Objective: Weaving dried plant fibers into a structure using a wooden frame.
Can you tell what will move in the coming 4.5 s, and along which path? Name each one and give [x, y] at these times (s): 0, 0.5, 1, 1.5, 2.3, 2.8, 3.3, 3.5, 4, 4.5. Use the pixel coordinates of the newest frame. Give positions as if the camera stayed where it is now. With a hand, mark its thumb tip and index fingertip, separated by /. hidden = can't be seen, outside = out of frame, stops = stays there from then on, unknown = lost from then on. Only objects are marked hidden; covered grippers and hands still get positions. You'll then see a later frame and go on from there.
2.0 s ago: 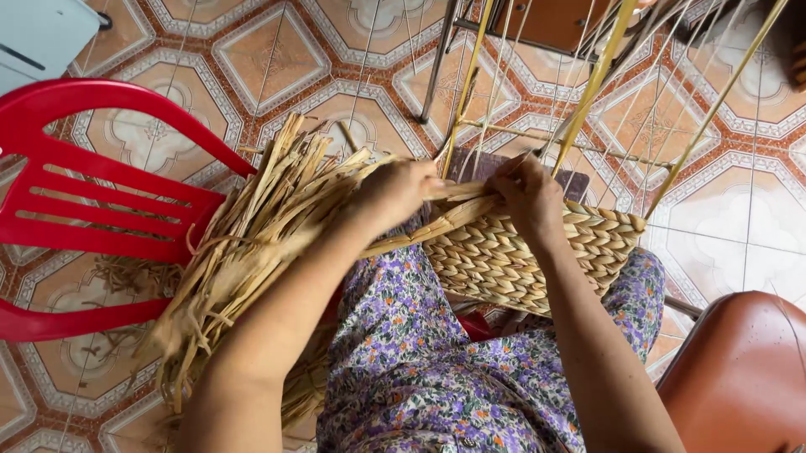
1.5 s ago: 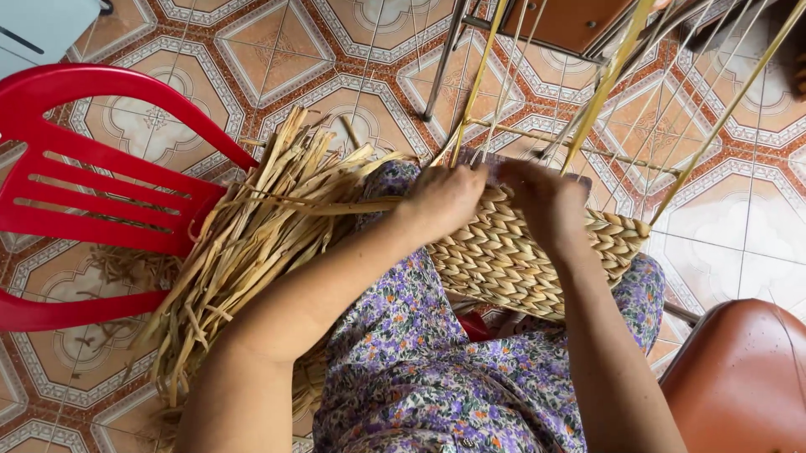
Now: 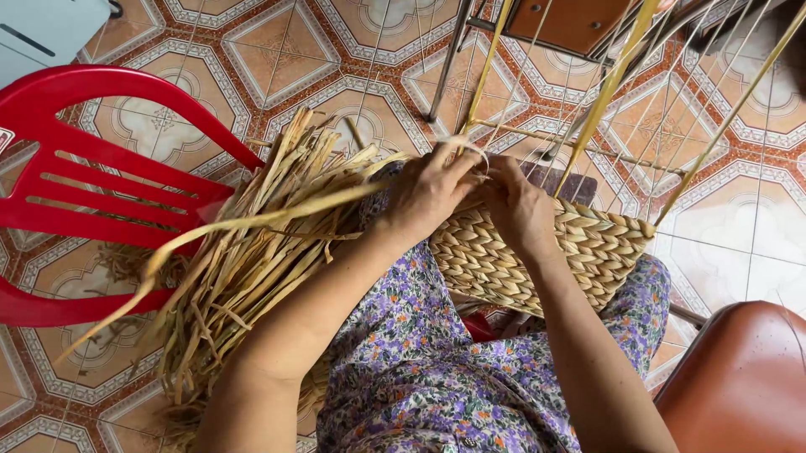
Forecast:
dried plant fiber strand: [271, 218] [333, 231] [345, 194] [435, 89] [448, 183] [337, 194] [389, 133] [397, 98] [387, 127] [522, 244]
left hand: [475, 183]/[474, 151] [460, 197]/[459, 177] [450, 185]/[458, 183] [476, 167]/[484, 163] [444, 181]/[430, 184] [438, 183]/[442, 174] [447, 192]/[442, 175] [448, 176]/[448, 177] [460, 149]/[474, 147] [430, 138]/[440, 141]
right hand: [488, 182]/[490, 169] [493, 166]/[499, 170] [474, 187]/[478, 171] [496, 170]/[498, 167] [477, 168]/[480, 163] [478, 169]/[476, 157] [470, 160]/[479, 157] [474, 156]/[486, 150] [460, 179]/[461, 173] [521, 205]/[512, 191]

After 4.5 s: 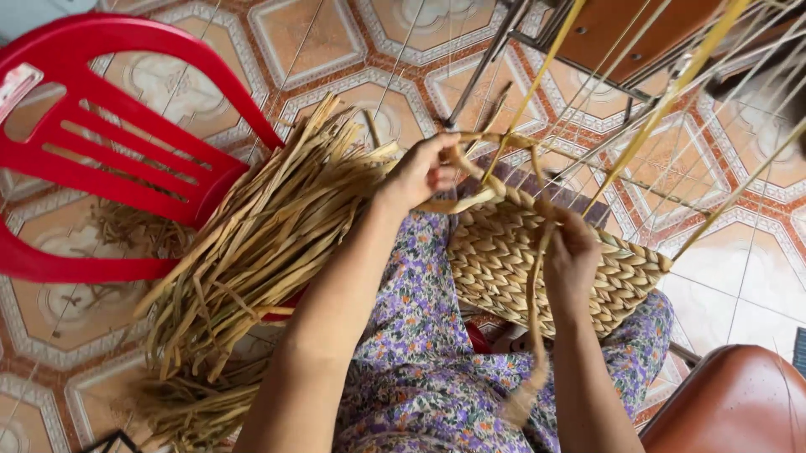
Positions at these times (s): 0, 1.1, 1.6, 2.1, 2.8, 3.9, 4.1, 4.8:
dried plant fiber strand: [539, 258] [412, 178] [457, 172] [547, 129] [533, 223] [484, 253] [477, 267] [469, 261]
dried plant fiber strand: [451, 204] [374, 134] [389, 93] [408, 140] [416, 136] [637, 176] [587, 183] [686, 248]
left hand: [459, 141]/[468, 145] [481, 209]/[468, 189] [467, 172]/[469, 175] [478, 176]/[491, 184] [478, 177]/[477, 167] [497, 179]/[496, 175] [500, 177]/[502, 173] [513, 177]/[506, 178]
right hand: [544, 219]/[537, 204] [456, 166]/[469, 171] [459, 156]/[466, 155] [508, 174]/[515, 163] [507, 238]/[504, 223] [615, 211]/[603, 196] [525, 181]/[514, 179] [568, 219]/[584, 206]

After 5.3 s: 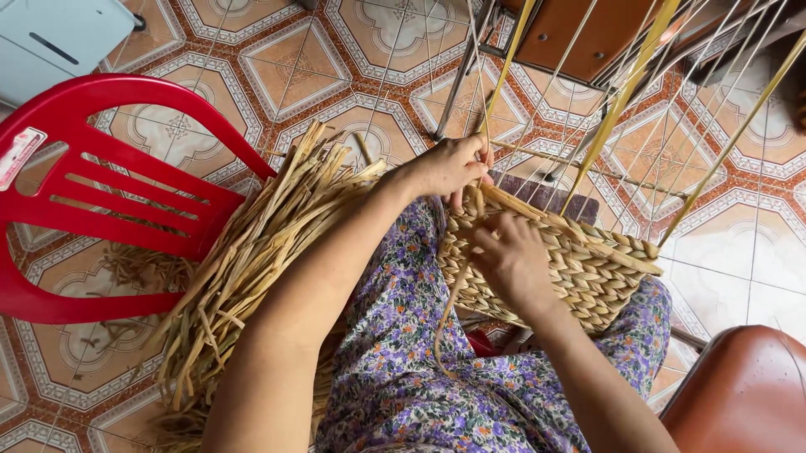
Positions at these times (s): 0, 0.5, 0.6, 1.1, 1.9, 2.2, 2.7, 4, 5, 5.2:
dried plant fiber strand: [460, 277] [622, 121] [552, 124] [524, 195] [529, 198] [613, 273] [612, 269] [554, 218] [557, 184] [584, 183]
dried plant fiber strand: [573, 232] [616, 258] [616, 258] [536, 241] [602, 224] [632, 216] [634, 215] [689, 282] [656, 282] [656, 282]
left hand: [483, 166]/[483, 164] [488, 177]/[485, 171] [488, 175]/[488, 173] [503, 184]/[508, 184] [513, 192]/[516, 186] [505, 183]/[512, 186] [497, 185]/[512, 177] [523, 200]/[527, 194] [522, 193]/[516, 196] [519, 191]/[517, 187]
right hand: [487, 244]/[477, 224] [516, 176]/[510, 169] [516, 173]/[512, 171] [536, 207]/[546, 192] [542, 200]/[548, 198] [527, 179]/[533, 190] [530, 183]/[537, 184] [572, 217]/[578, 200] [557, 195]/[559, 192] [546, 186]/[547, 178]

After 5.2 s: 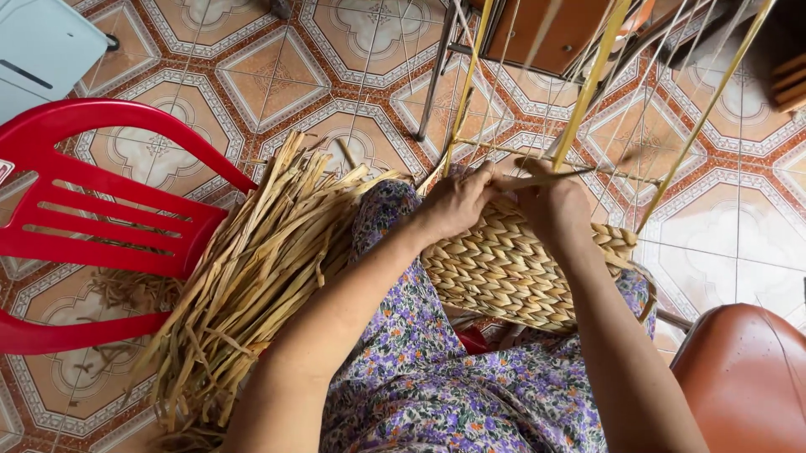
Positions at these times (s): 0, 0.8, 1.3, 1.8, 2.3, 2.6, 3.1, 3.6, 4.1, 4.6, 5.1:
dried plant fiber strand: [560, 176] [532, 205] [548, 211] [537, 215] [542, 246] [540, 253] [542, 247] [532, 182] [553, 163] [556, 176] [559, 228]
dried plant fiber strand: [630, 267] [542, 266] [554, 279] [555, 190] [607, 165] [573, 216] [616, 232] [632, 275] [564, 256] [543, 251] [550, 269]
left hand: [498, 188]/[496, 185] [514, 185]/[517, 190] [499, 177]/[493, 167] [515, 192]/[509, 192] [515, 189]/[517, 190] [523, 197]/[531, 195] [517, 188]/[518, 169] [524, 203]/[520, 196] [532, 189]/[539, 188] [520, 198]/[527, 190] [330, 194]/[310, 183]
right hand: [524, 182]/[524, 174] [538, 210]/[545, 205] [574, 226]/[581, 229] [554, 194]/[553, 189] [582, 185]/[562, 184] [559, 215]/[576, 201] [556, 240]/[565, 234] [535, 199]/[532, 180] [557, 190]/[552, 177] [570, 222]/[567, 216] [599, 243]/[600, 239]

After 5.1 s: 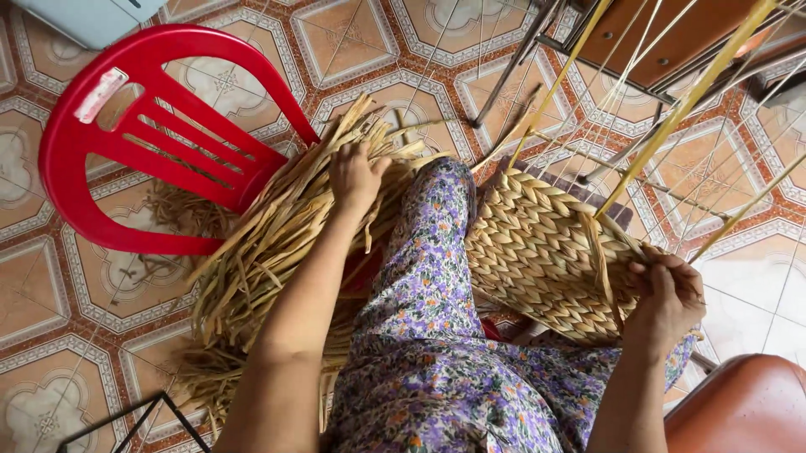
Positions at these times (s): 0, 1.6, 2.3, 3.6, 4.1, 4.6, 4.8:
dried plant fiber strand: [623, 239] [642, 252] [642, 252] [667, 263] [671, 272] hidden hidden
dried plant fiber strand: [602, 271] [602, 271] [602, 271] [602, 271] [607, 275] [703, 261] [661, 262]
long dried plant fiber strand: [359, 157] [452, 229] outside [725, 378] [738, 368] [737, 373] [747, 377]
left hand: [387, 158]/[370, 143] [380, 246]/[389, 245] [507, 208]/[513, 203] [583, 197]/[571, 210] [587, 216]/[597, 204] [605, 217]/[603, 219] [607, 218]/[610, 217]
right hand: [662, 263]/[665, 260] [528, 207]/[518, 199] outside [602, 215]/[599, 213] [604, 263]/[614, 260] [625, 255]/[618, 241] [632, 220]/[632, 207]

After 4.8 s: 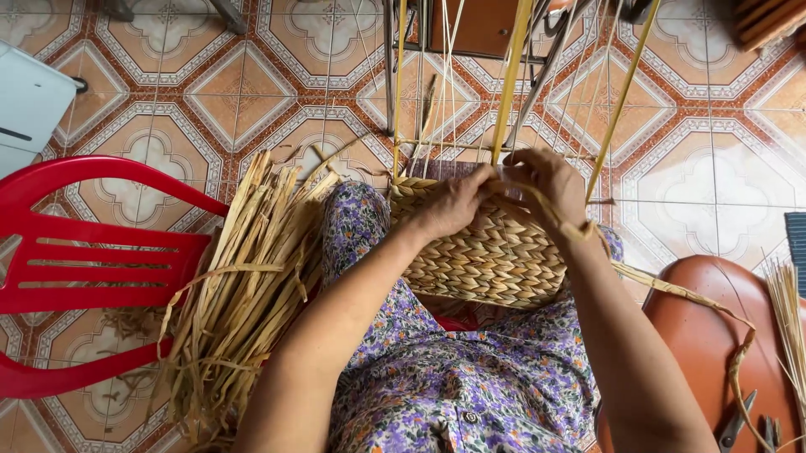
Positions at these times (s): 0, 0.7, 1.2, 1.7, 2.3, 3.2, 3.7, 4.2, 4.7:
long dried plant fiber strand: [655, 282] [596, 279] [646, 255] [644, 203] [634, 218] [559, 213] [568, 199] [575, 167] [574, 254]
left hand: [491, 186]/[495, 184] [509, 181]/[516, 185] [515, 199]/[519, 198] [507, 192]/[508, 188] [517, 184]/[517, 187] [515, 190]/[508, 176] [531, 200]/[531, 198] [523, 195]/[527, 193] [533, 199]/[541, 196]
right hand: [511, 180]/[507, 168] [567, 213]/[576, 210] [533, 213]/[532, 201] [525, 193]/[542, 183] [568, 210]/[555, 210] [558, 210]/[567, 207] [585, 200]/[581, 195] [556, 179]/[555, 173] [585, 204]/[584, 184]

